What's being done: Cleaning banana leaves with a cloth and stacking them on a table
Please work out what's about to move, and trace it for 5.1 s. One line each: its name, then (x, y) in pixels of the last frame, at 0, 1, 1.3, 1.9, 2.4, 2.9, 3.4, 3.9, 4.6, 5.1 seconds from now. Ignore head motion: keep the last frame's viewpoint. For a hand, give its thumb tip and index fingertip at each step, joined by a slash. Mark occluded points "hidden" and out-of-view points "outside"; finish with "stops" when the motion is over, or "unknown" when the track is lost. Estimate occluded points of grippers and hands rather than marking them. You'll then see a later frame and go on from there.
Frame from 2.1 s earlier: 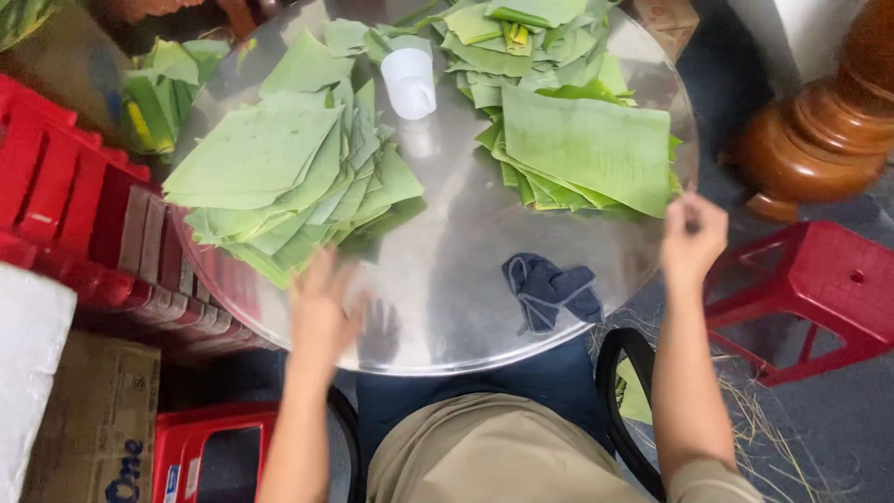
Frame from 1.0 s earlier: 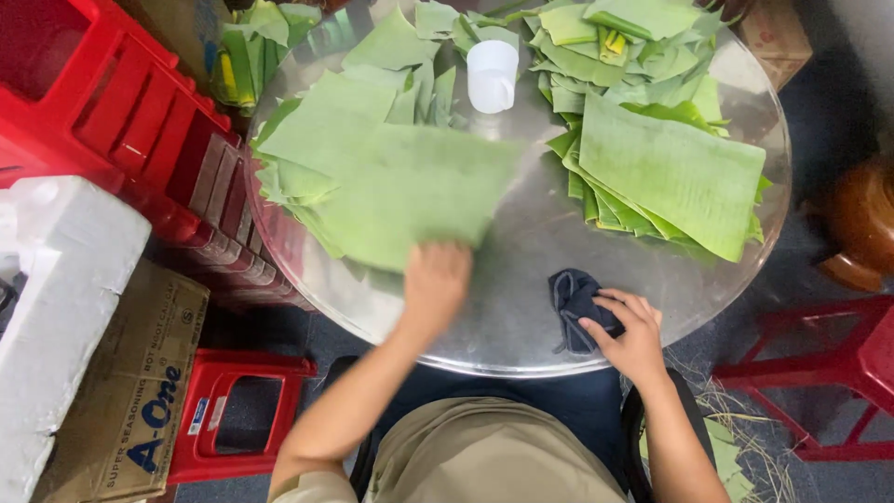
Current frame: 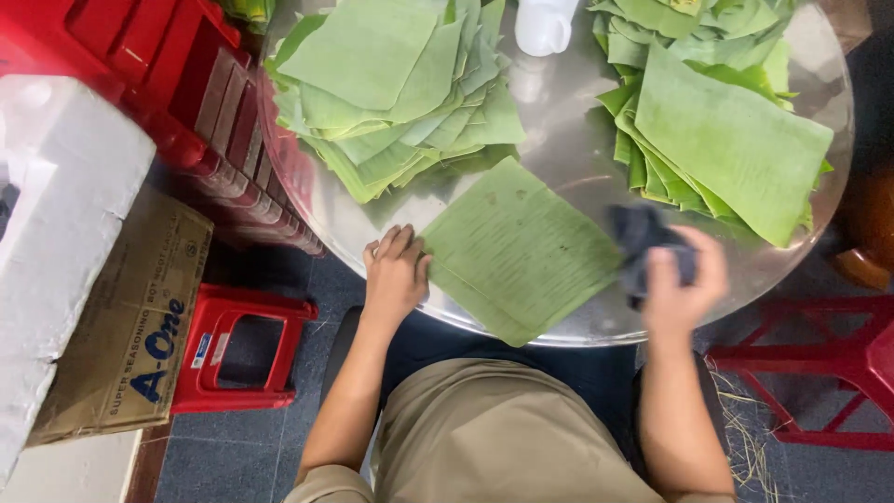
dark blue cloth: (648, 249) (423, 238) (465, 252) (456, 249) (492, 172) (477, 241) (556, 303) (518, 291) (522, 222) (529, 222)
left hand: (431, 258)/(423, 243) (418, 261)/(414, 247) (417, 259)/(413, 244) (443, 272)/(437, 262) (435, 269)/(438, 257) (415, 270)/(422, 255) (431, 279)/(433, 256) (474, 289)/(430, 247) (477, 284)/(461, 237) (476, 281)/(461, 235)
right hand: (652, 250)/(670, 234) (437, 252)/(426, 241) (478, 266)/(468, 256) (457, 238)/(450, 201) (486, 182)/(482, 179) (435, 250)/(425, 243) (520, 313)/(502, 311) (498, 258)/(492, 254) (504, 215)/(486, 209) (510, 216)/(490, 208)

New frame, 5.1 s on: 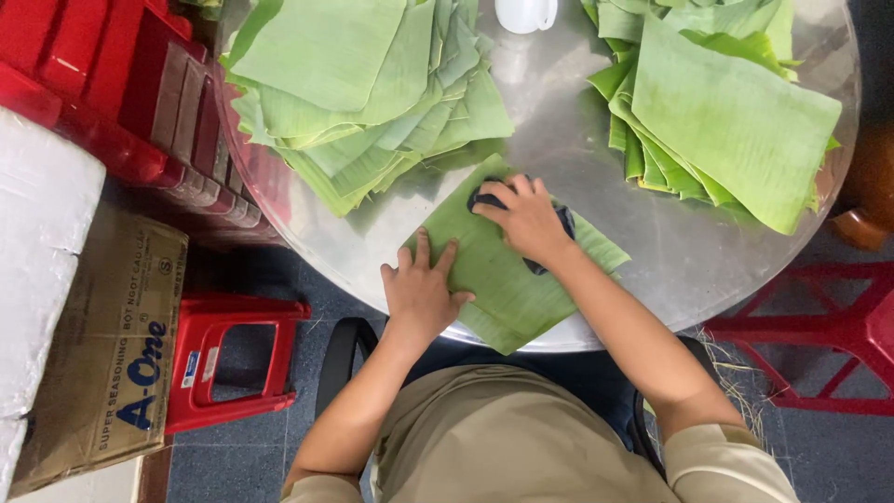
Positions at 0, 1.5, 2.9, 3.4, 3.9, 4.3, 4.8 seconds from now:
dark blue cloth: (524, 221) (545, 227) (515, 259) (552, 250) (531, 279) (582, 307) (630, 285)
left hand: (472, 295)/(452, 244) (466, 300)/(423, 242) (456, 299)/(415, 221) (466, 300)/(421, 230) (458, 301)/(429, 240) (475, 313)/(449, 249) (539, 369)/(516, 329)
right hand: (504, 218)/(482, 210) (487, 235)/(470, 224) (448, 281)/(438, 280) (497, 270)/(477, 256) (471, 298)/(454, 283) (516, 316)/(504, 301) (569, 268)/(549, 254)

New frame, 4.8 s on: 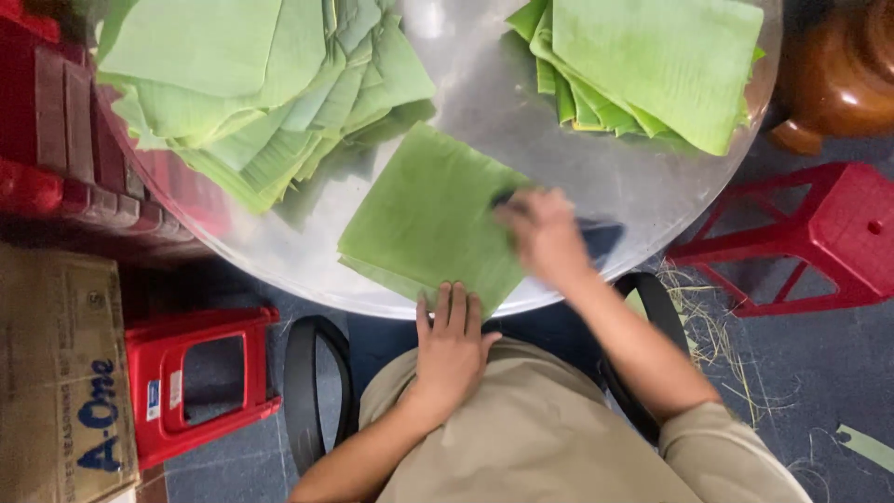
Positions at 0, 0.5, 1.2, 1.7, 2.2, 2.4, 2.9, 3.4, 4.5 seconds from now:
dark blue cloth: (580, 233) (519, 241) (530, 228) (498, 233) (551, 184) (595, 206) (797, 245) (719, 252) (471, 142)
banana leaf piece: (440, 221) (442, 216) (445, 219) (448, 219) (469, 219) (481, 218) (583, 258) (461, 180) (443, 215)
left hand: (502, 333)/(474, 296) (494, 333)/(472, 301) (491, 333)/(474, 298) (475, 332)/(470, 300) (480, 306)/(481, 304) (480, 308)/(484, 301) (439, 266)/(483, 262) (369, 147)/(377, 144) (372, 221)/(366, 212)
right hand: (519, 226)/(497, 215) (464, 282)/(444, 273) (453, 265)/(456, 273) (450, 274)/(410, 275) (490, 168)/(470, 153) (592, 154)/(579, 138) outside/(880, 176) (821, 166)/(785, 148) (439, 113)/(440, 94)

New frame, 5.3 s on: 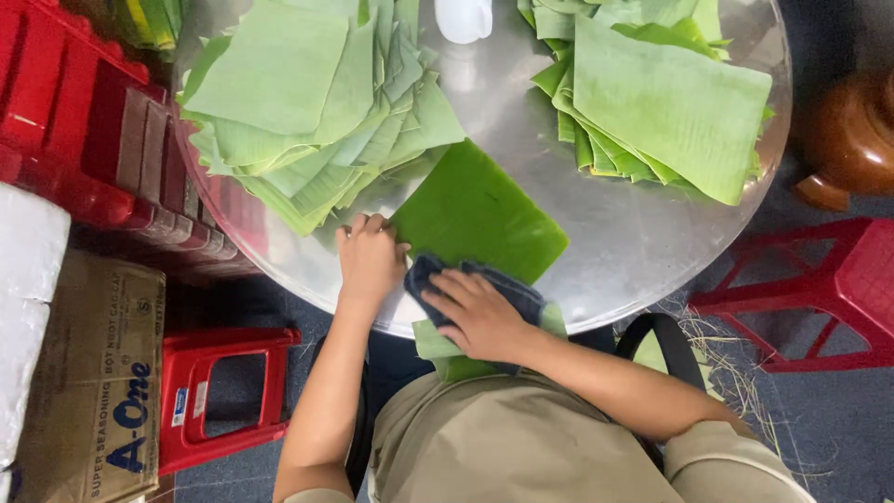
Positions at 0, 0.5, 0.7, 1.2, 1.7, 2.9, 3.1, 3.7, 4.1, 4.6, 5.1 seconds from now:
dark blue cloth: (475, 296) (565, 227) (559, 226) (557, 199) (548, 192) (546, 192) (543, 196) (547, 190) (552, 189) (554, 213) (561, 230)
banana leaf piece: (478, 224) (472, 238) stops
left hand: (407, 249)/(394, 239) (483, 250)/(472, 202) (495, 246)/(481, 190) stops
right hand: (439, 330)/(423, 296) (529, 223)/(511, 193) (529, 228)/(502, 200) (505, 197)/(493, 192) (494, 203)/(492, 204) (510, 205)/(492, 195) (518, 200)/(497, 192) (519, 216)/(497, 207) (529, 201)/(505, 201) (527, 242)/(507, 244) (529, 252)/(511, 254)

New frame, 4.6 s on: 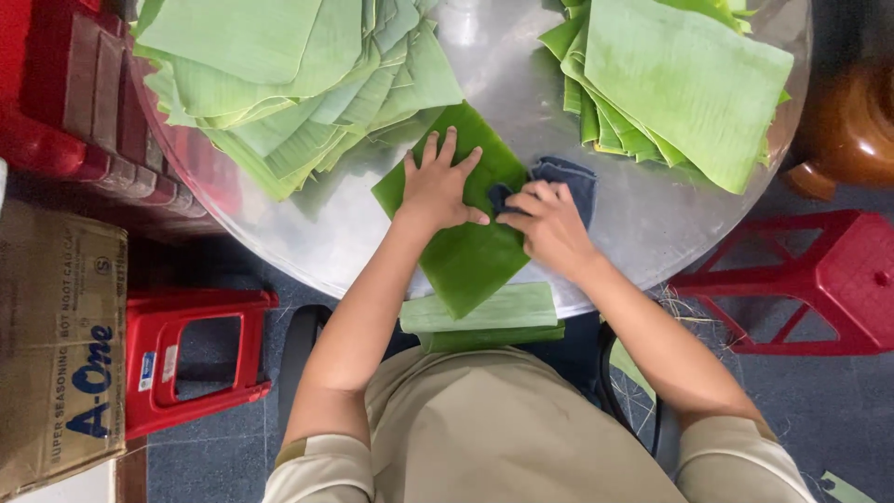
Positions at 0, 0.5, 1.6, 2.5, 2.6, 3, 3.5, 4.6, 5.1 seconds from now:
dark blue cloth: (556, 191) (561, 212) (612, 214) (601, 205) (603, 210) (603, 220) (603, 221) (630, 250) (630, 250)
banana leaf piece: (462, 210) (461, 209) (519, 137) (609, 79) stops
banana leaf piece: (482, 317) (482, 317) (482, 317) (482, 317) (482, 317) (482, 317) (435, 374) (439, 243) (440, 246)
left hand: (486, 223)/(477, 154) (488, 224)/(477, 155) (508, 122)/(480, 119) (599, 353)/(579, 335) (558, 382)/(577, 355) (561, 365)/(561, 320) (501, 372)/(507, 344) (427, 203)/(428, 144) (453, 236)/(462, 210)
right hand: (525, 221)/(503, 223) (526, 233)/(507, 233) (600, 225)/(616, 190) (578, 229)/(592, 195) (580, 232)/(595, 196) (584, 232)/(599, 199) (587, 233)/(606, 200) outside (591, 436)/(600, 440)

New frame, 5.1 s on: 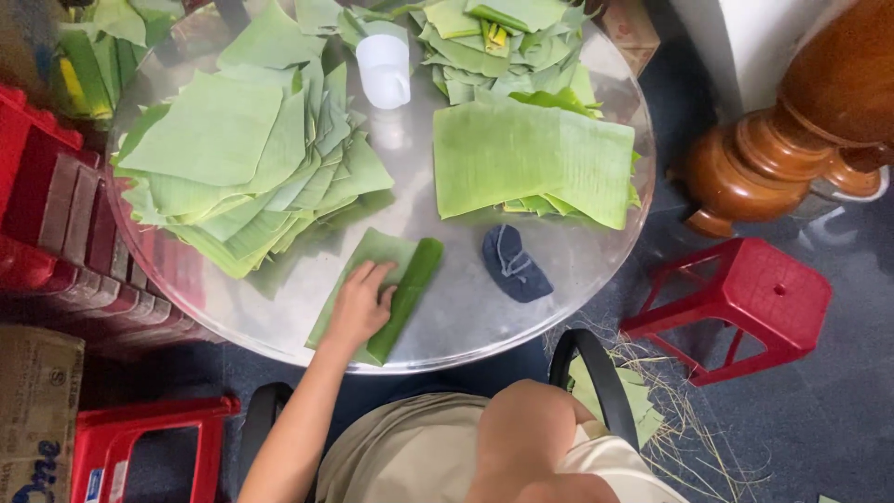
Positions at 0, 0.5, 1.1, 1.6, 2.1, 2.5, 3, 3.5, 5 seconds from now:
dark blue cloth: (514, 263) (514, 263) (514, 263) (514, 263) (514, 263) (486, 256) (522, 187) (375, 222) (358, 211)
banana leaf piece: (377, 296) (376, 296) (377, 289) (408, 308) (403, 305) (408, 301) (414, 272) (408, 259) (408, 259)
white plastic cup: (384, 71) (384, 71) (384, 71) (384, 71) (384, 71) (384, 71) (384, 71) (384, 71) (414, 198)
left hand: (393, 291)/(397, 268) (392, 291)/(392, 269) (427, 331)/(445, 287) (378, 372)/(402, 348) (394, 378)/(405, 377) (412, 339)/(424, 326) (402, 307)/(375, 259) (365, 266)/(375, 213) (374, 213)/(374, 216)
right hand: (505, 418)/(519, 425) (492, 353)/(495, 365) (454, 261)/(448, 261) (444, 308)/(442, 280) (440, 261)/(429, 241) (464, 240)/(473, 215) (563, 184)/(557, 193) (415, 139)/(413, 137) (446, 206)/(452, 224)

